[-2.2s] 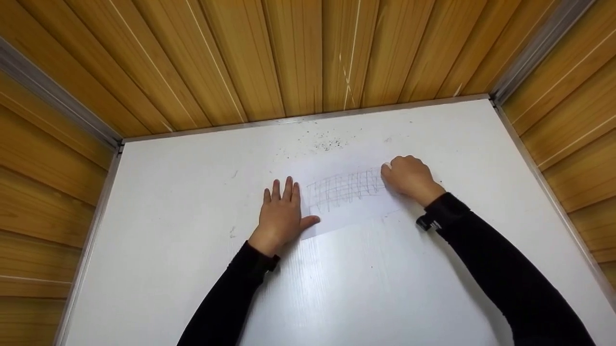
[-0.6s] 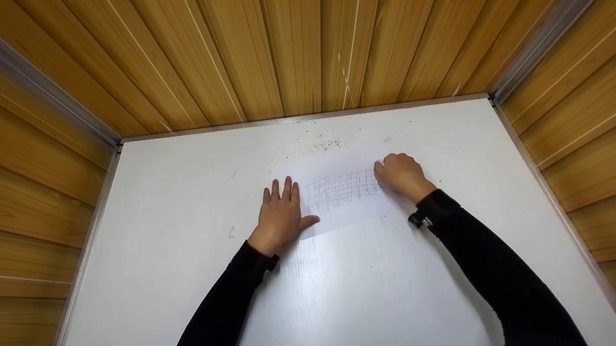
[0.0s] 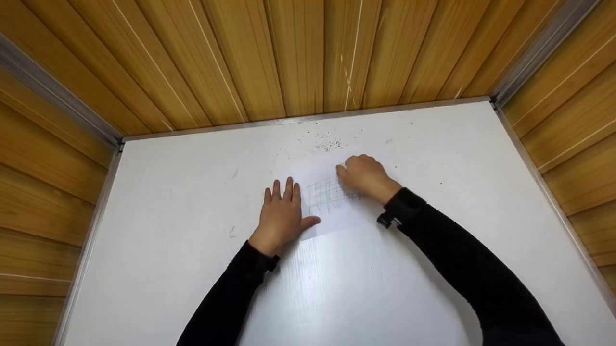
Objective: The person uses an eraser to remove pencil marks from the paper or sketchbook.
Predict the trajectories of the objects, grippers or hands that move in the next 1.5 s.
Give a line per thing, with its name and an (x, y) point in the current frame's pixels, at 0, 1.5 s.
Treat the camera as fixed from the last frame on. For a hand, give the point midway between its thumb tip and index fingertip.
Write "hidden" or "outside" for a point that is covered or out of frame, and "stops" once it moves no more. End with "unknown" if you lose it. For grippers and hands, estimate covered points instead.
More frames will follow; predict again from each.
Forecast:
small white eraser: (344, 165) (370, 162)
right hand: (349, 174) (374, 173)

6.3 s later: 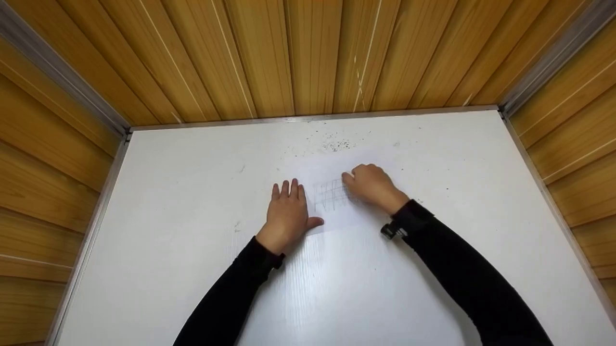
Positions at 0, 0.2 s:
small white eraser: (350, 174) (317, 180)
right hand: (353, 183) (324, 188)

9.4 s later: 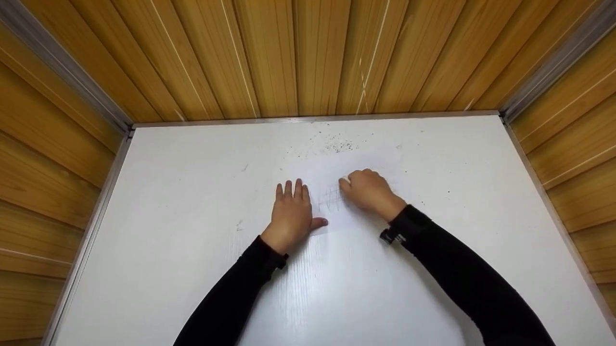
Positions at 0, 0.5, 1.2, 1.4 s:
small white eraser: (346, 180) (328, 185) (398, 174) (392, 172)
right hand: (351, 189) (336, 192) (403, 182) (395, 182)

